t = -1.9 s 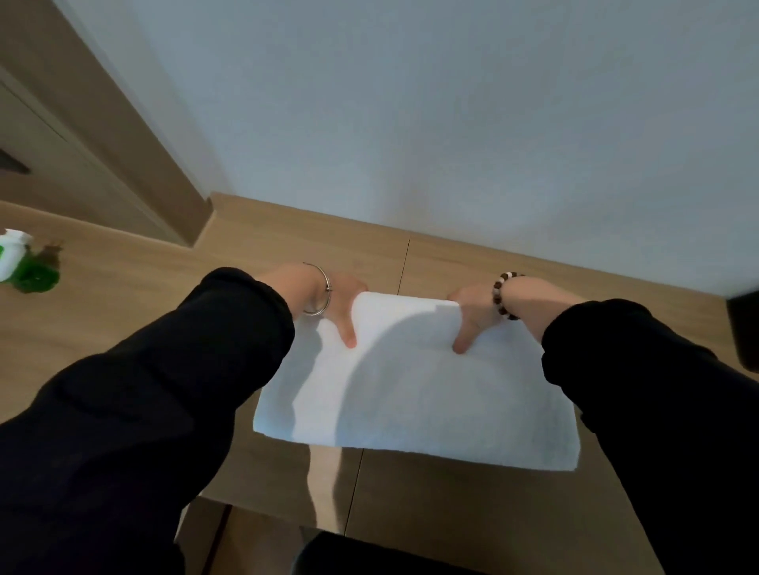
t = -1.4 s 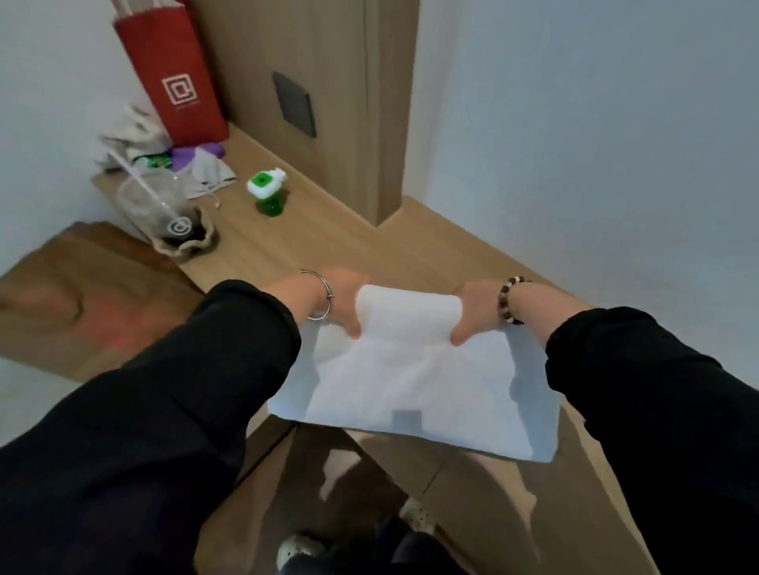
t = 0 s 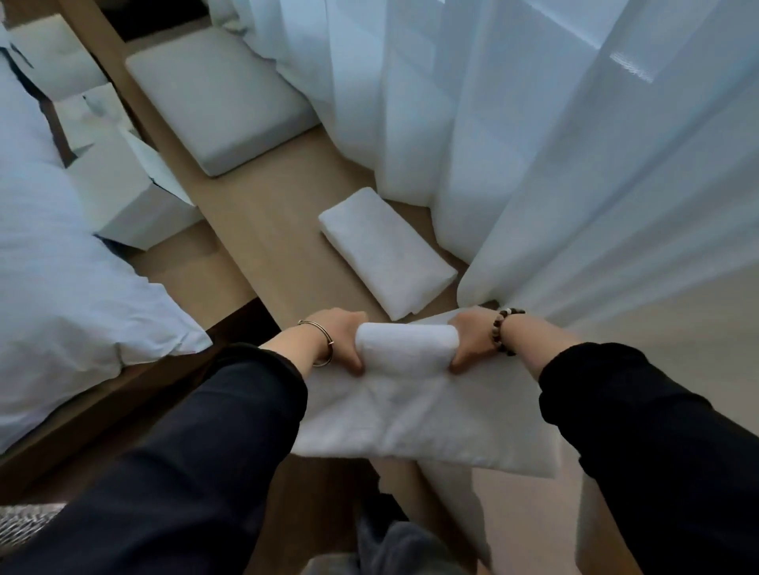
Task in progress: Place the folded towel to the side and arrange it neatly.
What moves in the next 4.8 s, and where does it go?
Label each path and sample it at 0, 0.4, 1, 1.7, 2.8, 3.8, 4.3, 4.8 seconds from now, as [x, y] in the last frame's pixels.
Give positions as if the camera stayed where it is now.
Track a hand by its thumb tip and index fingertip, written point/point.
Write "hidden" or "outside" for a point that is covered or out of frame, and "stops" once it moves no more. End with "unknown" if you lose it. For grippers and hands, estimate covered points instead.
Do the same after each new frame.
white fluffy folded towel: [417, 403] [406, 322] [382, 245] [384, 245] [379, 233] [379, 229] [370, 231] [366, 224]
left hand: [364, 372]/[363, 336] [369, 282]/[377, 257] [372, 208]/[387, 201] [357, 211]/[345, 198] [331, 192]/[344, 215] [339, 213]/[333, 208] [332, 215]/[322, 219] [311, 201]/[322, 208]
right hand: [446, 371]/[456, 350] [441, 306]/[451, 301] [407, 237]/[416, 245] [382, 214]/[395, 198] [368, 193]/[364, 195] [361, 180]/[365, 188] [368, 176]/[367, 185] [362, 174]/[365, 175]

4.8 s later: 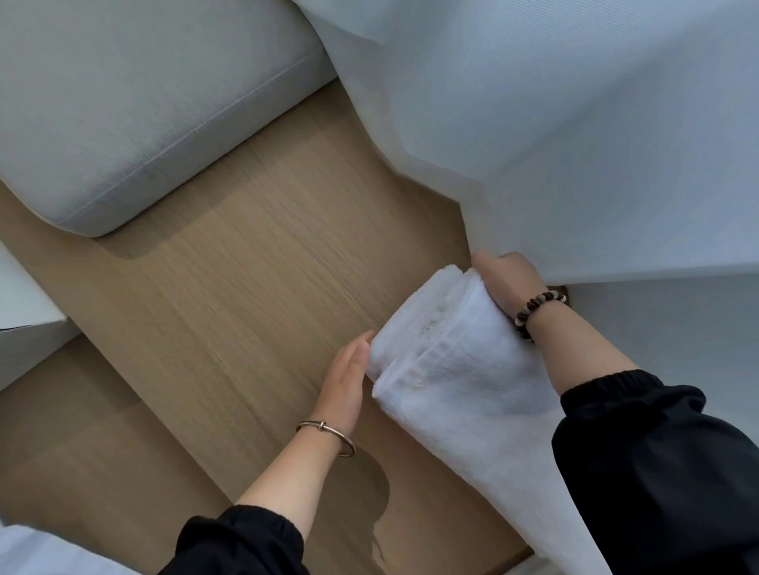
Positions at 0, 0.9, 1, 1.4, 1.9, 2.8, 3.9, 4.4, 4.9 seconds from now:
white fluffy folded towel: [510, 415] [494, 402] [504, 409] [538, 423] stops
left hand: [366, 341]/[383, 335] [406, 370]/[382, 371] [399, 370]/[379, 373] [389, 352]/[393, 310] [503, 364]/[530, 323] [483, 420]/[506, 375] [467, 380]/[496, 341] [462, 482]/[483, 478] outside/[493, 572]
right hand: [477, 260]/[494, 273] [494, 245]/[490, 266] [504, 253]/[497, 275] [500, 323]/[527, 302] [593, 427]/[627, 406] [561, 476]/[591, 441] [568, 507]/[605, 471] outside/[613, 569] outside/[566, 537]

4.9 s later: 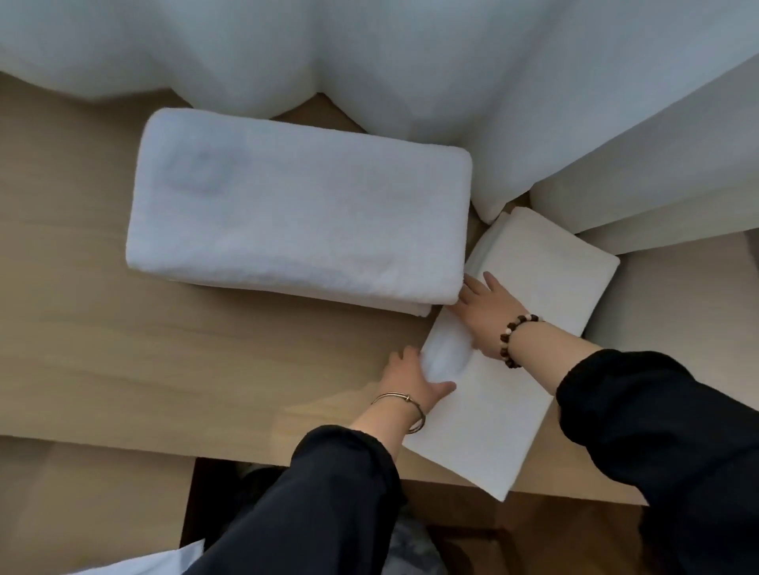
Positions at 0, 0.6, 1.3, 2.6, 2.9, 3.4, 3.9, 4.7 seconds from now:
white folded towel with ribbed hem: [510, 356] [456, 390] [414, 402] [324, 220] [322, 222] [325, 219] [329, 212] [292, 218]
left hand: [453, 383]/[416, 354] [398, 372]/[387, 350] [321, 373]/[294, 330] [182, 139]/[173, 156] [173, 152]/[182, 201] [164, 179]/[188, 162] [180, 160]/[178, 161] [130, 186]/[158, 197]
right hand: [475, 330]/[442, 286] [443, 366]/[436, 320] [455, 379]/[464, 347] [382, 174]/[419, 151] [404, 168]/[413, 140] [404, 148]/[418, 159] [393, 143]/[390, 137] [126, 89]/[165, 97]

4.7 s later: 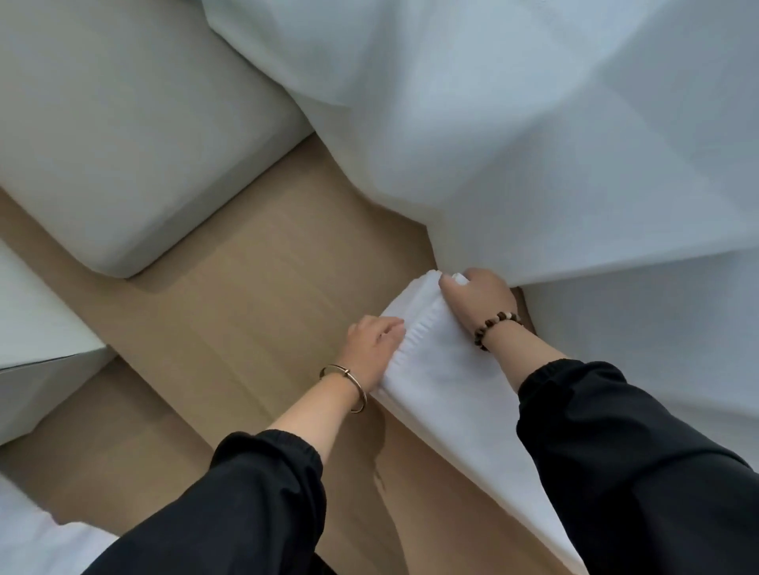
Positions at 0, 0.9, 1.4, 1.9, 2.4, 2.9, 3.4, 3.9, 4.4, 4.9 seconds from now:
left hand: [403, 327]/[404, 332] [368, 325]/[380, 331] [381, 369]/[360, 391] [382, 377]/[365, 373] [334, 372]/[342, 353] [365, 348]/[367, 338] [368, 348]/[371, 344] [367, 346]/[373, 344] [370, 350]/[365, 344] [379, 346]/[379, 338]
right hand: [446, 276]/[467, 296] [450, 257]/[455, 282] [466, 277]/[480, 300] [461, 290]/[458, 281] [375, 306]/[391, 310] [383, 326]/[382, 318] [389, 326]/[394, 324] [388, 317]/[391, 314] [383, 319]/[382, 317] [393, 322]/[396, 324]

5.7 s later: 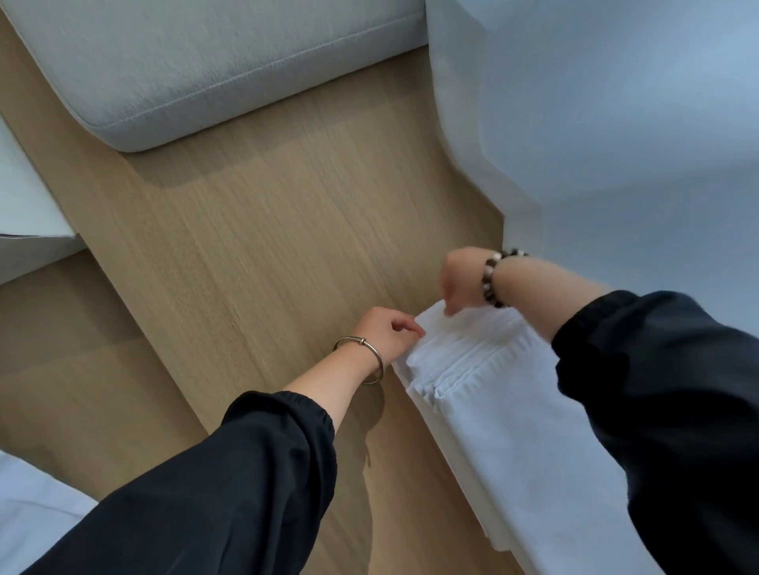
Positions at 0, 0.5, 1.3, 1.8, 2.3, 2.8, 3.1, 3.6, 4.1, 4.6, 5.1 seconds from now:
white fluffy folded towel: [457, 341] [480, 324] [476, 327] [473, 322] hidden hidden hidden hidden hidden hidden hidden
white folded towel with ribbed hem: [551, 468] [551, 468] [580, 462] [573, 455] [565, 459] [571, 467] [571, 467] [571, 467] [571, 467] [563, 467] [548, 453]
left hand: [420, 333]/[427, 333] [446, 349]/[450, 349] [442, 346]/[448, 348] [435, 346]/[443, 349] [428, 329]/[443, 343] [511, 338]/[527, 281] [550, 409]/[603, 376] [551, 417]/[572, 367] [549, 412]/[580, 370] [493, 518]/[554, 517] outside
right hand: [446, 309]/[458, 302] [508, 259]/[515, 270] [539, 349]/[513, 306] [526, 323]/[509, 300] [523, 315]/[524, 285] [615, 339]/[580, 366] [670, 451]/[657, 423] [648, 510]/[690, 500] outside outside outside

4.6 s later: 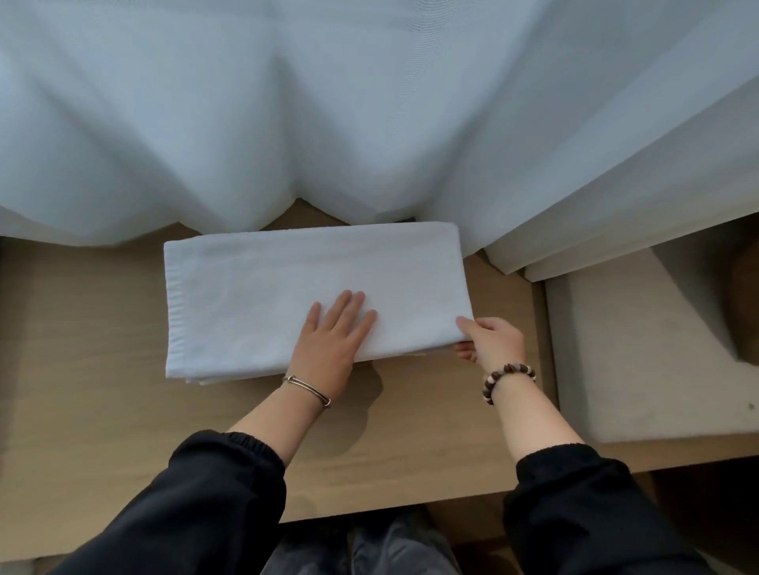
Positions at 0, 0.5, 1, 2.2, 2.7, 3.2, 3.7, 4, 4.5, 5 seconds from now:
left hand: [332, 367]/[360, 320] [348, 381]/[361, 366] [251, 347]/[243, 361] [199, 369]/[186, 369] [292, 282]/[284, 243] [267, 265]/[262, 237] [223, 216]/[210, 249] [223, 204]/[216, 231] [229, 235]/[230, 233] [294, 279]/[286, 237]
right hand: [458, 320]/[464, 324] [451, 334]/[459, 336] [424, 328]/[426, 341] [425, 328]/[419, 351] [338, 289]/[339, 250] [411, 231]/[423, 215] [401, 203]/[402, 229] [398, 194]/[403, 218] [394, 209]/[399, 217] [405, 277]/[413, 239]

